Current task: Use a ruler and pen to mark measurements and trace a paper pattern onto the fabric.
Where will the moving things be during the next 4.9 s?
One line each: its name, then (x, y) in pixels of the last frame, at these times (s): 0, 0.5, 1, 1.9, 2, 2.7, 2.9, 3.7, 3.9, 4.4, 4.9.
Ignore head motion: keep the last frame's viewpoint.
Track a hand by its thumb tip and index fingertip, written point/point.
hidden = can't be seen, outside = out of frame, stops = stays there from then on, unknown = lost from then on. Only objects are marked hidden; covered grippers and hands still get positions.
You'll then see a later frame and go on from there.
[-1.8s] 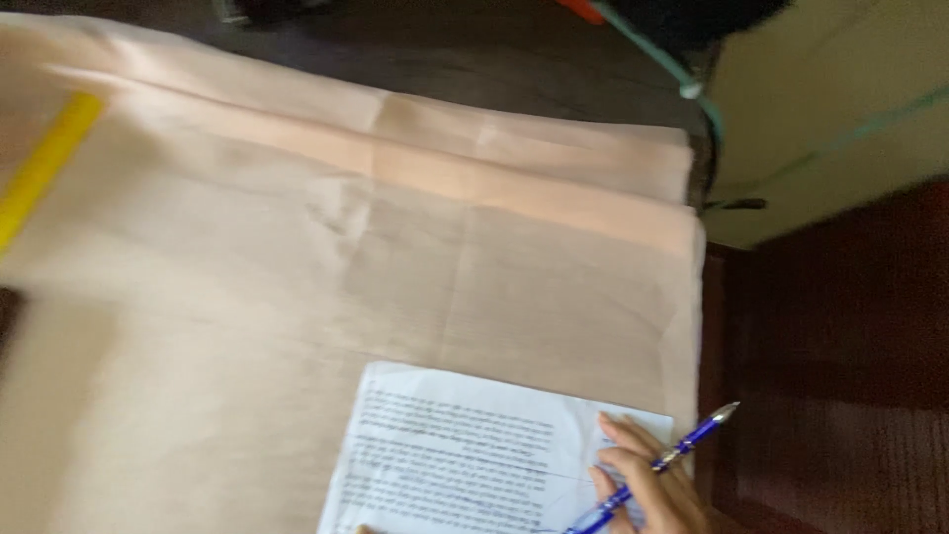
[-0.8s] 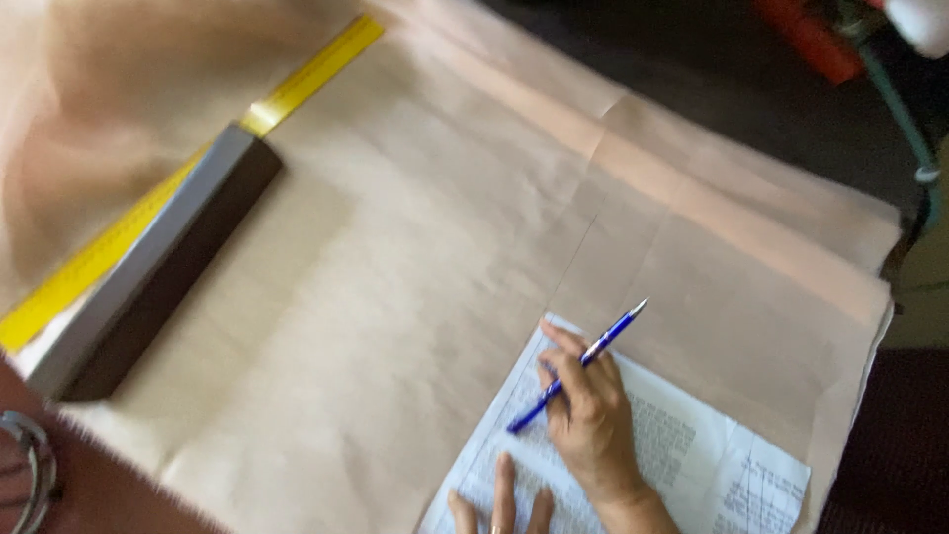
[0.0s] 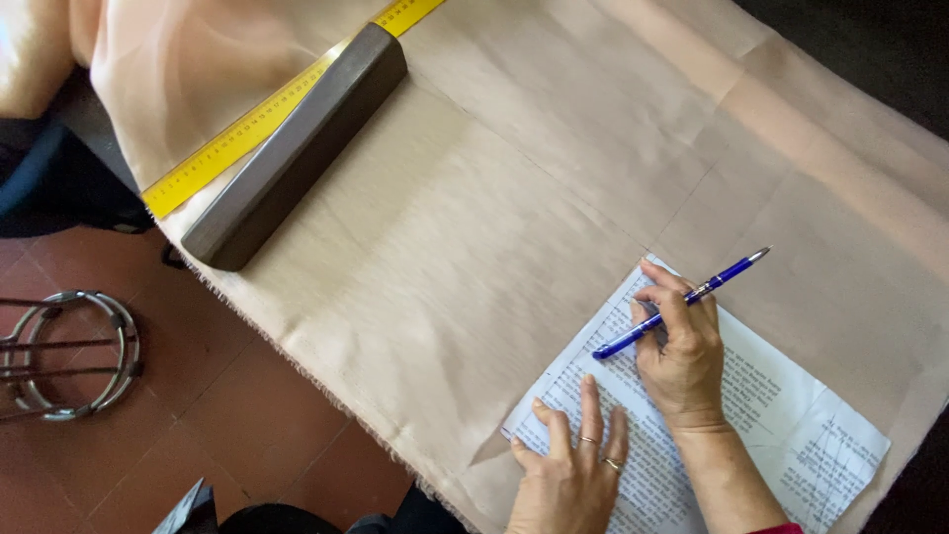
blue ballpoint pen: (681, 304) (684, 309) (687, 307) (617, 380) (616, 374) stops
printed paper pattern: (690, 430) (695, 442) (664, 417) (634, 399) (631, 401) (624, 400) (623, 399) (625, 397) stops
left hand: (603, 453)/(620, 411) (640, 475)/(605, 403) (640, 465)/(603, 413) (614, 440)/(603, 407) (595, 446)/(586, 420) (556, 466)/(536, 436) (553, 465)/(539, 441) (512, 432)/(504, 441) stops
right hand: (640, 301)/(638, 302) (646, 310)/(642, 309) (643, 311)/(644, 309) (604, 401)/(587, 407) (603, 402)/(584, 405) (594, 411)/(591, 407) stops

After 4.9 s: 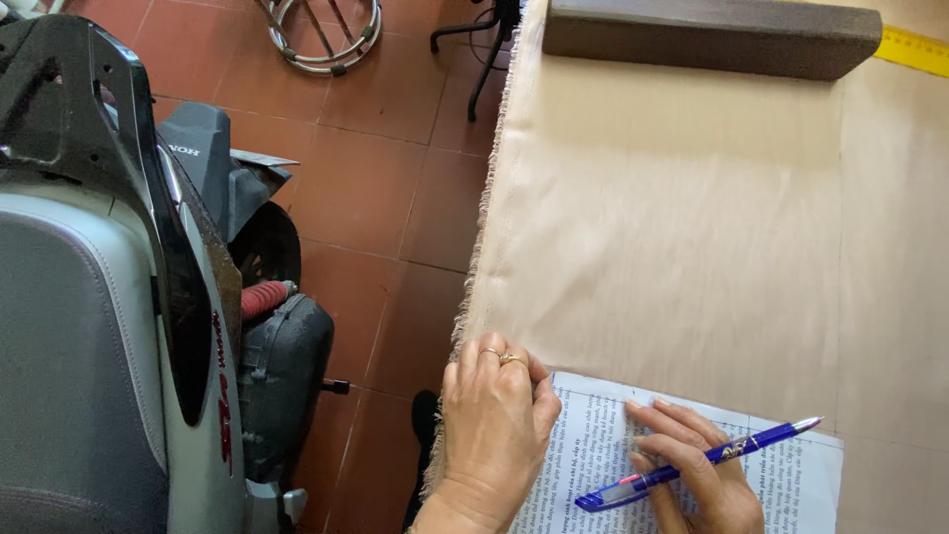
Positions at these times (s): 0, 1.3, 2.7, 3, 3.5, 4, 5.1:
blue ballpoint pen: (697, 463) (705, 464) (823, 515) (833, 515) outside outside (661, 446)
printed paper pattern: (679, 478) (672, 499) (669, 503) (671, 517) outside outside (679, 523)
left hand: (541, 381)/(532, 382) (571, 460)/(566, 404) (589, 529)/(617, 425) outside/(611, 416) outside/(638, 422) outside/(646, 421) outside/(618, 415)
right hand: (634, 457)/(635, 447) (655, 460)/(645, 446) (801, 504)/(817, 466) (811, 513)/(834, 472) outside outside (643, 449)/(607, 410)

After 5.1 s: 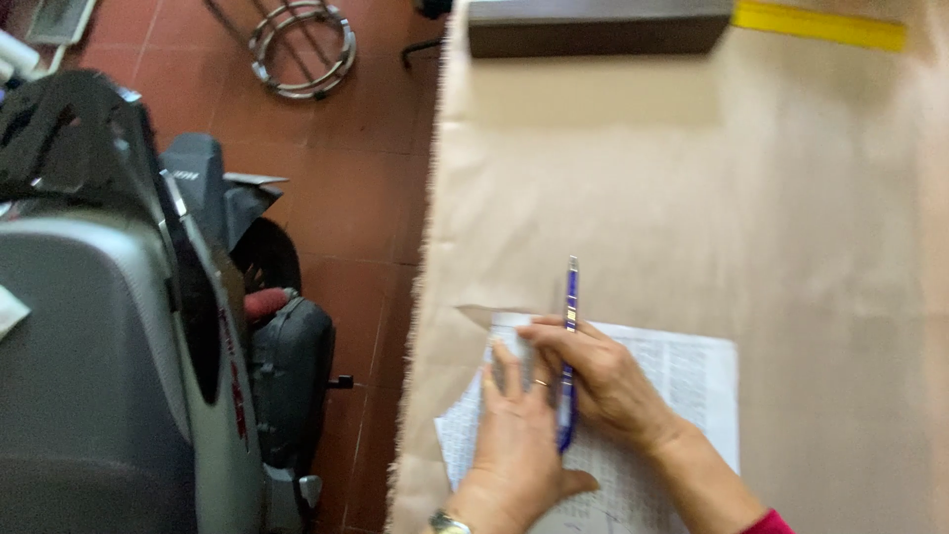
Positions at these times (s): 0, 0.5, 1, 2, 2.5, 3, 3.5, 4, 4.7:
blue ballpoint pen: (569, 356) (555, 348) (541, 344) (545, 345) (590, 322) (489, 348) (487, 362) (490, 364) (496, 364)
printed paper pattern: (608, 430) (563, 420) (566, 414) (536, 431) stops
left hand: (597, 486)/(556, 350) (600, 484)/(543, 372) (593, 468)/(527, 384) (550, 430)/(518, 387) (560, 425)/(535, 379) (563, 423)/(539, 380) (557, 425)/(534, 373) (568, 433)/(543, 378) (566, 431)/(544, 379)
right hand: (555, 360)/(526, 334) (523, 362)/(522, 356) (535, 371)/(511, 355) (545, 364)/(509, 353) (565, 322)/(537, 299) (450, 383)/(458, 383) (450, 402)/(449, 400) (453, 403)/(450, 403) (459, 402)/(456, 403)

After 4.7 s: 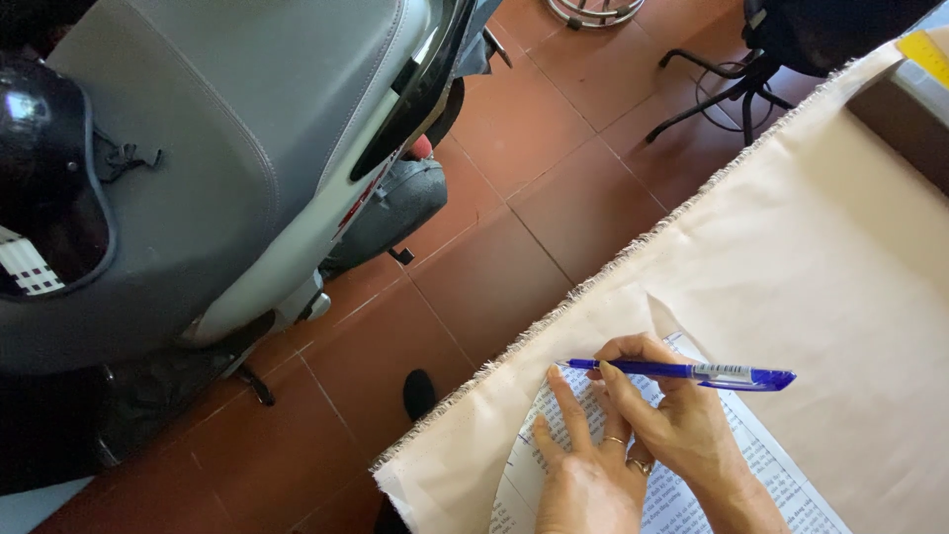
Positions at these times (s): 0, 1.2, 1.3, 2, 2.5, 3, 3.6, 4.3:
blue ballpoint pen: (676, 371) (679, 368) (683, 369) (687, 366) (696, 363) (688, 361) (709, 362) (720, 359)
right hand: (607, 369)/(599, 366) (610, 365)/(603, 366) (612, 365)/(605, 368) (618, 365)/(611, 365) (622, 363)/(617, 363) (620, 362)/(612, 364) (639, 363)/(629, 365) (646, 363)/(638, 362)

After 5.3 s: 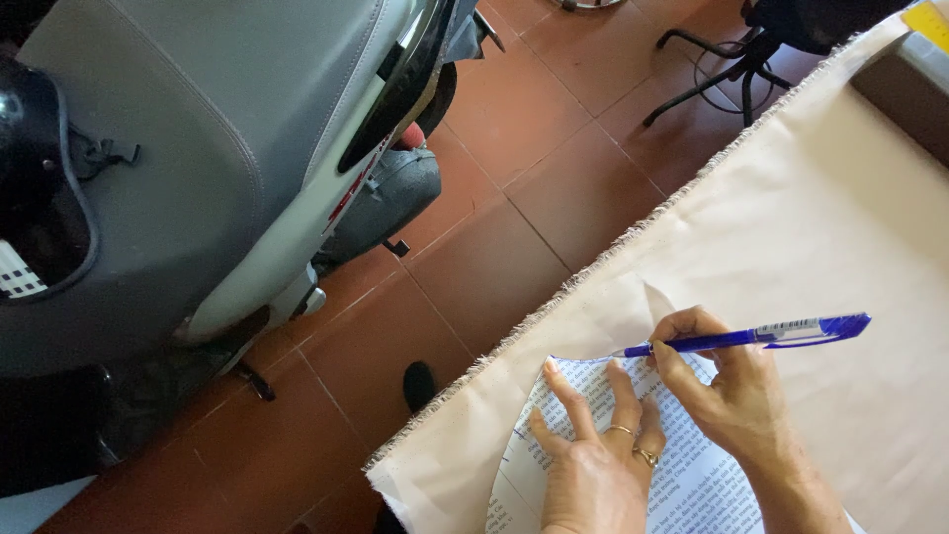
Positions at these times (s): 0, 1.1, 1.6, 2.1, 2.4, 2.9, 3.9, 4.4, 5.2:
blue ballpoint pen: (737, 338) (759, 324) (754, 323) (759, 325) (825, 317) (815, 313) (750, 328) (770, 319) (789, 314)
left hand: (631, 478)/(650, 402) (647, 467)/(676, 387) (645, 465)/(680, 383) (643, 454)/(680, 381) (640, 458)/(686, 384) (652, 469)/(688, 383) (633, 447)/(679, 387) (651, 468)/(685, 381) (646, 464)/(689, 381)
right hand: (661, 349)/(654, 347) (677, 338)/(669, 335) (675, 337)/(669, 339) (677, 337)/(670, 340) (715, 309)/(715, 306) (718, 307)/(711, 306) (681, 341)/(669, 346) (692, 333)/(680, 330) (710, 330)/(698, 329)

